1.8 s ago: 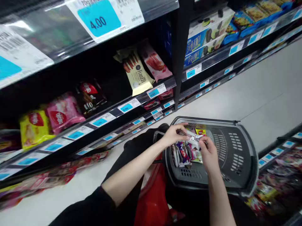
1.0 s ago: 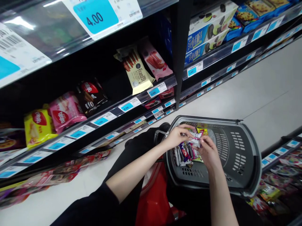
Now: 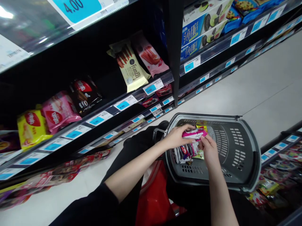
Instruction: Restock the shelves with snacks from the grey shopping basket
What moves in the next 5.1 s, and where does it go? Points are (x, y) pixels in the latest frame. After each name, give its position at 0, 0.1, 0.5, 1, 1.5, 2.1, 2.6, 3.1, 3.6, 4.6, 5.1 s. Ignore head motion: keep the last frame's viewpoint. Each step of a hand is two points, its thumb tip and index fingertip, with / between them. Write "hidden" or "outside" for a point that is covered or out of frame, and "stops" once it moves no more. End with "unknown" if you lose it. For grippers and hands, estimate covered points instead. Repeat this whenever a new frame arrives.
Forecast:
purple, pink and white snack packet: (194, 134) (195, 135) (197, 136) (197, 136) (192, 130) (189, 130) (191, 131) (190, 130) (186, 127) (191, 127) (191, 127)
left hand: (195, 142)/(196, 128) (194, 144)/(195, 131) (197, 142)/(194, 140) (199, 146)/(197, 140) (193, 132)/(192, 127) (191, 131)/(189, 125) (191, 134)/(189, 126) (192, 135)/(190, 122) (187, 125)/(186, 123) (198, 138)/(198, 130) (195, 136)/(190, 143)
right hand: (200, 136)/(202, 143) (199, 136)/(200, 143) (204, 137)/(206, 144) (204, 137)/(204, 138) (191, 138)/(193, 143) (191, 139)/(189, 143) (190, 143)/(190, 147) (187, 141)/(187, 147) (186, 140)/(188, 144) (194, 140)/(195, 138) (194, 139)/(194, 138)

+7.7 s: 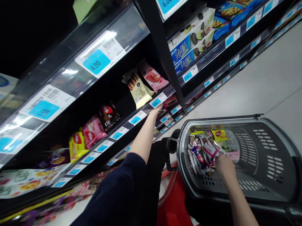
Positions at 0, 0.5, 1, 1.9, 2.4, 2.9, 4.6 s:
purple, pink and white snack packet: (211, 151) (217, 147) (215, 147) hidden hidden hidden hidden
purple, pink and white snack packet: hidden hidden hidden (152, 124) (208, 148) (201, 150) (193, 155)
right hand: (218, 155)/(219, 158) (218, 151)/(221, 153) (217, 152)/(220, 153) (212, 152)/(212, 151) (217, 147)/(216, 141) (207, 155)/(211, 149) (201, 147)/(202, 153)

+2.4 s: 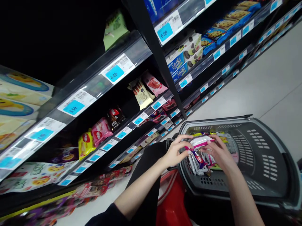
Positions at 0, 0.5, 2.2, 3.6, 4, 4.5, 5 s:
purple, pink and white snack packet: (201, 143) (195, 144) (189, 152) (195, 147) (196, 148) (201, 148) (199, 147)
left hand: (192, 151)/(193, 150) (193, 148)/(193, 141) (190, 144)/(191, 143) (192, 151)/(191, 145) (189, 146)/(193, 145) (185, 144)/(186, 140) (191, 150)/(187, 151)
right hand: (208, 141)/(208, 137) (200, 149)/(204, 144) (196, 144)/(197, 149) (201, 142)/(201, 144) (205, 141)/(205, 143) (211, 138)/(213, 140) (212, 140)/(212, 137)

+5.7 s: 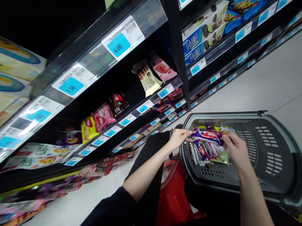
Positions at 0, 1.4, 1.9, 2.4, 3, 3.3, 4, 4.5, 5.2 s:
purple, pink and white snack packet: (207, 136) (201, 139) (203, 131) (203, 131) hidden hidden hidden hidden hidden
purple, pink and white snack packet: hidden hidden hidden hidden (189, 136) (197, 131) (195, 135) (196, 137) (194, 135)
right hand: (222, 136)/(222, 141) (211, 146)/(210, 144) (207, 145)/(207, 143) (206, 144)/(206, 143) (203, 138)/(203, 125) (207, 135)/(209, 131) (205, 138)/(204, 137) (207, 141)/(205, 140) (201, 138)/(200, 139)

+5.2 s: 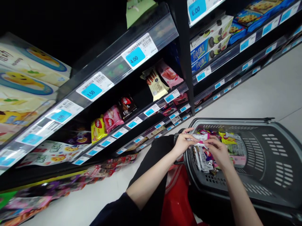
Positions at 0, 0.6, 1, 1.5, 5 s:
purple, pink and white snack packet: (199, 139) (202, 139) (203, 140) (199, 137) (207, 135)
left hand: (199, 143)/(199, 141) (198, 143)/(195, 139) (196, 143)/(194, 141) (192, 135)/(191, 132) (159, 107)/(158, 103)
right hand: (206, 143)/(205, 144) (209, 141)/(212, 132) (207, 140)/(211, 139) (205, 142)/(207, 143) (211, 143)/(210, 143)

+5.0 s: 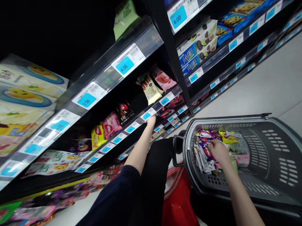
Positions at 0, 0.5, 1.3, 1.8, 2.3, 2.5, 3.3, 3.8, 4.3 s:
purple, pink and white snack packet: hidden (162, 125) (195, 143) (195, 144) (194, 154) (192, 154) (193, 151) stops
left hand: (156, 110)/(155, 107) (154, 124)/(154, 128) (190, 143)/(185, 137) (189, 141)/(185, 140) (195, 152)/(192, 151) (196, 154)/(192, 152) (194, 150)/(197, 147) (193, 152)/(197, 150) (194, 150)/(198, 140)
right hand: (210, 143)/(210, 142) (204, 141)/(202, 140) (202, 145)/(206, 144) (204, 144)/(205, 143) (203, 146)/(203, 146) (199, 149)/(200, 148) (202, 146)/(203, 147) (204, 147)/(204, 147) (204, 144)/(209, 145)

